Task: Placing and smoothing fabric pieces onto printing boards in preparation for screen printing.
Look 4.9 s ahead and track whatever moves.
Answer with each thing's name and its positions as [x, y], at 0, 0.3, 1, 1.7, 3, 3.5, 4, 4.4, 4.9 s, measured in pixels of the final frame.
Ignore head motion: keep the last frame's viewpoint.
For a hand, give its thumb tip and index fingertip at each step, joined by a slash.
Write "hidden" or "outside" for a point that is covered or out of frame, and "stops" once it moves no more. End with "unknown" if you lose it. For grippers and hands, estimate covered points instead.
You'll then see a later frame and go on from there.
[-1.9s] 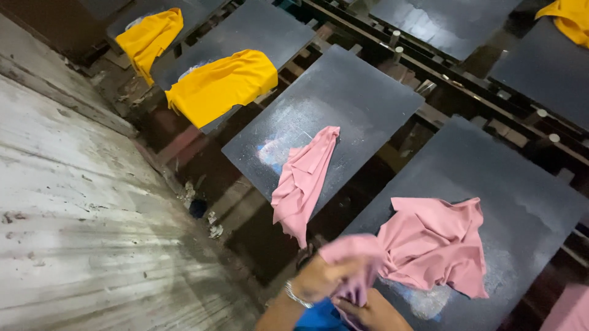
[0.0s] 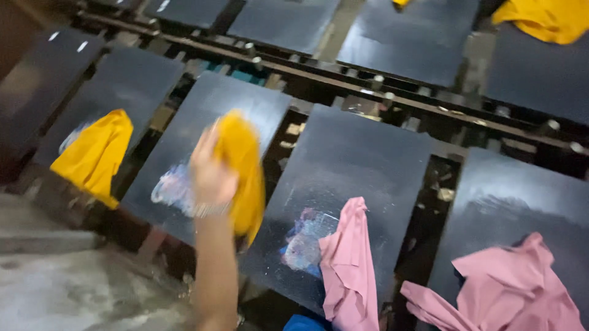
pink fabric piece: [350, 268] [350, 268] [336, 252] [192, 206] [193, 194] stops
pink fabric piece: hidden [446, 321] outside outside outside outside outside outside outside
yellow fabric piece: [241, 170] [420, 29] hidden hidden hidden hidden hidden hidden hidden
left hand: [214, 133]/[220, 126] [398, 5]/outside [357, 289]/[350, 281] [190, 203]/[159, 200] outside outside outside outside outside

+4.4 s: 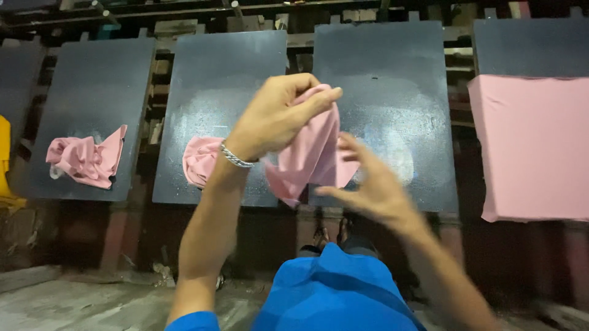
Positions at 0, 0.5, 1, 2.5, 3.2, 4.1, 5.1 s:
pink fabric piece: [311, 147] [334, 118] [394, 167] [375, 100] [377, 139] [375, 151] [374, 152]
left hand: [335, 93]/[319, 112] [340, 98]/[324, 45] [290, 140]/[308, 129] [304, 160]/[299, 154] [302, 206]/[293, 197] [300, 116]/[302, 125] [305, 79]/[304, 81]
right hand: [327, 185]/[339, 140] [323, 158]/[354, 151] [516, 173]/[513, 164] [454, 168]/[460, 165] [473, 217]/[480, 212] [452, 113]/[441, 124] [447, 72]/[447, 74]

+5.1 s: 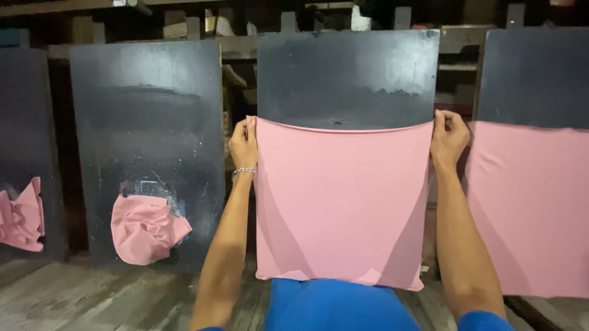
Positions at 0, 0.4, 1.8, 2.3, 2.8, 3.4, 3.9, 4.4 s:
pink fabric piece: [147, 228] [147, 228] [55, 245] outside outside [32, 236] outside [151, 158]
left hand: [253, 122]/[252, 121] [315, 205]/[305, 180] outside outside outside outside outside [90, 207]/[92, 199]
right hand: [438, 112]/[439, 113] [364, 181]/[389, 167] [66, 262]/[70, 267] outside outside [103, 217]/[105, 188] [148, 187]/[139, 176] [239, 218]/[248, 214]

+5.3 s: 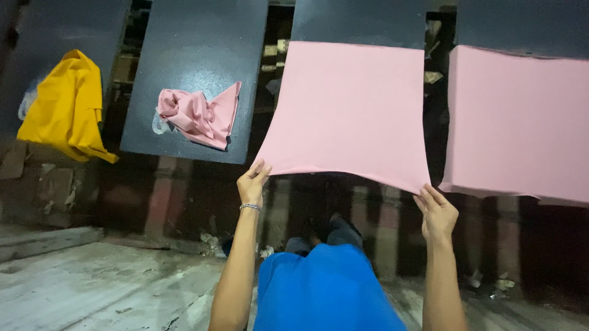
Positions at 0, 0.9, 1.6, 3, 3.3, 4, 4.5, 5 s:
pink fabric piece: [200, 115] [200, 115] [200, 115] [143, 60] [89, 87] [141, 88] outside [172, 10]
left hand: [272, 167]/[262, 160] [332, 116]/[322, 98] [189, 131]/[183, 128] outside [84, 100]/[121, 120] [108, 117]/[113, 123] outside [71, 15]/[80, 17]
right hand: [422, 192]/[428, 185] [349, 111]/[371, 93] [231, 138]/[241, 123] outside/[150, 19] [80, 20]/[77, 38] [116, 14]/[140, 8] outside [275, 34]/[275, 40]

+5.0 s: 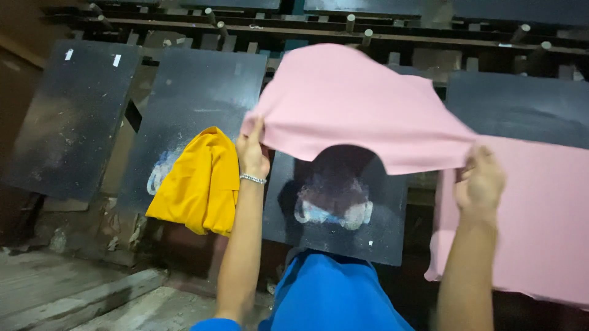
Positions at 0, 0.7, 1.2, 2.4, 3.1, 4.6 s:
pink fabric piece: [354, 110] [342, 171] [338, 186] [335, 195] [346, 185] [346, 185]
yellow fabric piece: [198, 184] [198, 184] [198, 184] [198, 184] [198, 184] [178, 192]
left hand: [262, 119]/[257, 114] [255, 209]/[249, 198] [251, 233]/[244, 221] [272, 115]/[270, 119] [333, 209]/[334, 190] [111, 201]/[129, 185]
right hand: [475, 145]/[478, 152] [425, 239]/[427, 235] [425, 262]/[427, 259] [419, 140]/[420, 143] [347, 194]/[374, 188] [211, 234]/[217, 229]

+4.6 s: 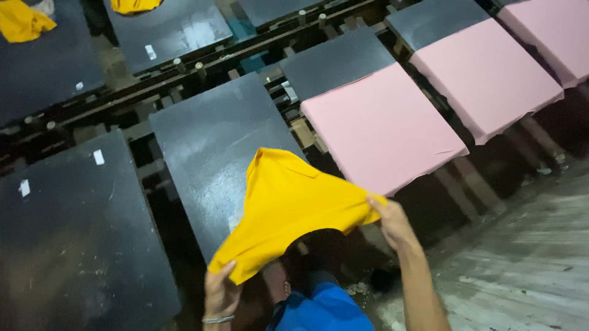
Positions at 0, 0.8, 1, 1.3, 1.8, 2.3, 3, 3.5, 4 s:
yellow fabric piece: [290, 207] [247, 152] [223, 111] [166, 53] [222, 129] [242, 163] [257, 194] [259, 192] [247, 176]
left hand: [237, 262]/[233, 241] [146, 171]/[146, 172] [98, 96]/[100, 99] [41, 81]/[40, 82] [174, 193]/[156, 188] [192, 245]/[176, 239] [208, 290]/[193, 282] [192, 244]/[190, 241] [165, 170]/[164, 170]
right hand: [366, 200]/[359, 199] [325, 50]/[326, 52] outside/[294, 5] outside [294, 131]/[293, 130] [329, 170]/[334, 172] [347, 208]/[351, 208] [324, 169]/[326, 176] [285, 108]/[286, 111]

